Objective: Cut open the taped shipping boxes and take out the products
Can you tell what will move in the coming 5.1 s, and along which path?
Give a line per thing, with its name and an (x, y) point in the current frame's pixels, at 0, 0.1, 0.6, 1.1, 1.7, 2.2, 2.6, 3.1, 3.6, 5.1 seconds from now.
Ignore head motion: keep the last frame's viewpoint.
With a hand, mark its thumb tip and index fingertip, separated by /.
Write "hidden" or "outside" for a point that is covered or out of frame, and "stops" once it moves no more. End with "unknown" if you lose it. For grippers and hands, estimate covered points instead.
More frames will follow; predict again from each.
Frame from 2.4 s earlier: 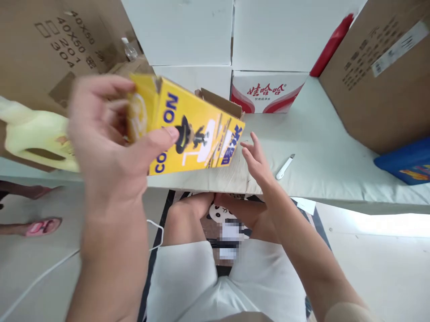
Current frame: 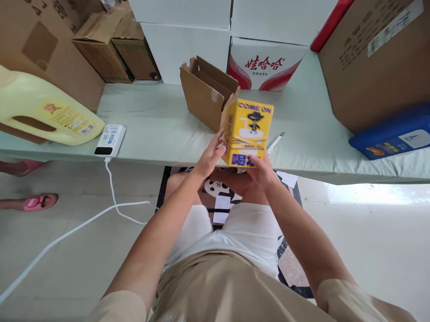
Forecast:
narrow plain brown cardboard box: (207, 94) (207, 94) (207, 94) (207, 94) (210, 94) (318, 101) (310, 74) (300, 68) (304, 68) (304, 68)
yellow product box: (247, 133) (281, 135) (310, 101) (295, 77) (294, 68) (294, 68) hidden hidden hidden hidden
cardboard box with green print: (136, 52) (136, 52) (136, 52) (136, 52) (136, 52) (136, 52) (136, 52) (136, 52) (136, 52) (120, 51)
left hand: (224, 145)/(223, 126) (216, 144)/(214, 134) (208, 144)/(206, 140) (206, 146)/(204, 141) (209, 146)/(208, 140) (210, 146)/(208, 139) (209, 147)/(207, 141) (207, 148)/(206, 140) (187, 128)/(187, 122) (142, 57)/(121, 52)

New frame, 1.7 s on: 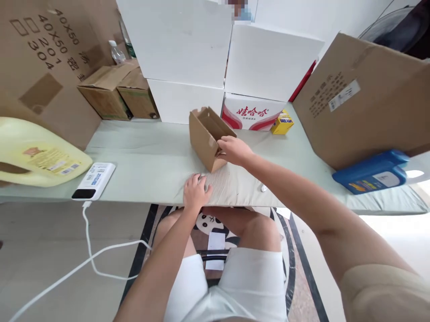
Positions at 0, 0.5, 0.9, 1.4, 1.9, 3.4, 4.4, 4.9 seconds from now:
narrow plain brown cardboard box: (210, 139) (304, 146) (293, 123) (284, 118) (288, 117) stops
cardboard box with green print: (140, 94) (140, 94) (140, 94) (140, 94) (140, 94) (129, 104) (219, 164) (223, 170)
white utility knife: (263, 188) (263, 188) (263, 188) (263, 188) (263, 188) (263, 188) (270, 178) (270, 179)
left hand: (208, 185)/(206, 178) (208, 185)/(206, 178) (207, 186)/(205, 179) (205, 186)/(204, 178) (186, 168)/(186, 162) (150, 111)/(130, 104) (216, 143)/(220, 136) (223, 149)/(221, 147)
right hand: (220, 156)/(221, 154) (307, 161)/(317, 162) (291, 135)/(304, 132) (279, 115)/(287, 105) (209, 196)/(207, 187) (205, 197)/(205, 187) (259, 185)/(258, 181) (269, 182)/(271, 172)

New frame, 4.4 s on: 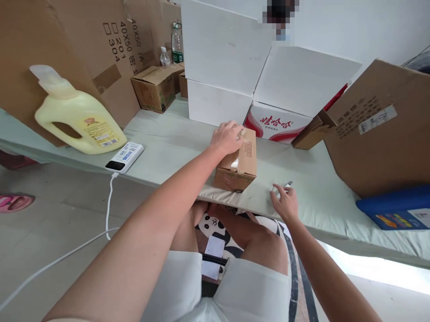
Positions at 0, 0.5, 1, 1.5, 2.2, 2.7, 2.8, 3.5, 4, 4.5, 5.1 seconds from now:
cardboard box with green print: (237, 161) (241, 168) (239, 168) (240, 168) (241, 169) (241, 167) (242, 167) (241, 165) (240, 165) (241, 165) (246, 159)
white utility knife: (285, 188) (285, 189) (270, 149) (262, 155) (266, 164) (269, 171) (268, 188) (276, 186) (274, 182) stops
left hand: (240, 140)/(244, 135) (244, 148)/(243, 145) (234, 138)/(240, 136) (236, 138)/(241, 136) (239, 137)/(241, 139) (244, 142)/(240, 137) (244, 140)/(240, 136) (235, 139)/(239, 136) (239, 138)/(240, 136) (232, 131)/(230, 125) (246, 187)/(241, 175)
right hand: (272, 192)/(272, 189) (284, 191)/(287, 183) (254, 137)/(252, 141) (250, 149)/(244, 147) unknown

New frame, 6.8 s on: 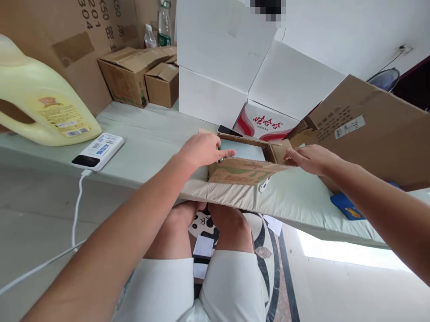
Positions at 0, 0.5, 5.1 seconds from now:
cardboard box with green print: (245, 161) (240, 162) (218, 125)
pale blue product box: (243, 150) (224, 143) (309, 169)
left hand: (233, 156)/(219, 157) (220, 158)/(207, 136) (224, 180)/(223, 171)
right hand: (282, 151)/(284, 163) (217, 152)/(212, 146) (321, 178)/(321, 177)

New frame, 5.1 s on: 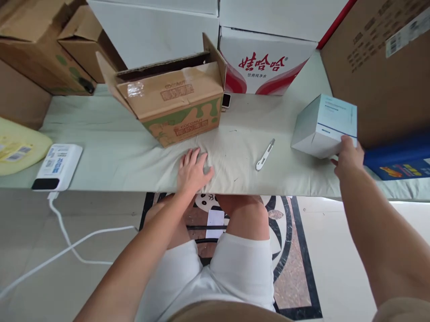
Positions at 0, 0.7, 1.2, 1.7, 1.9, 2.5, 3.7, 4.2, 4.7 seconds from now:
cardboard box with green print: (175, 100) (175, 100) (179, 102) (190, 116) (260, 104) (341, 93) (312, 82) stops
pale blue product box: (325, 127) (320, 102) (309, 53) (309, 53) (309, 53) (309, 53) hidden hidden hidden
left hand: (208, 166)/(206, 155) (205, 168)/(204, 157) (208, 169)/(206, 158) (206, 168)/(205, 157) (206, 167)/(205, 156) (205, 166)/(204, 156) (204, 167)/(204, 157) (196, 165)/(202, 158) (34, 41)/(0, 36)

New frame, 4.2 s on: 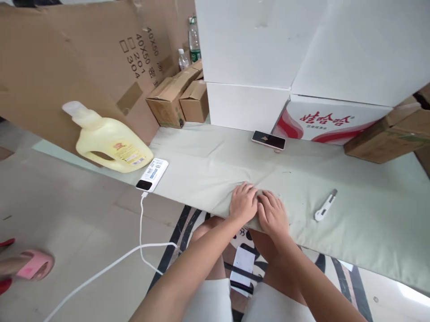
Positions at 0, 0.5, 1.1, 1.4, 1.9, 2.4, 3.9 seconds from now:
taped brown cardboard box: (166, 103) (171, 102) (170, 102) (171, 119) (227, 144) (243, 149) (236, 151)
left hand: (253, 194)/(259, 188) (177, 100)/(163, 97) (194, 100)/(161, 95) (195, 122)/(168, 112) (252, 174)/(235, 151) (264, 185)/(249, 159) (259, 183)/(246, 160)

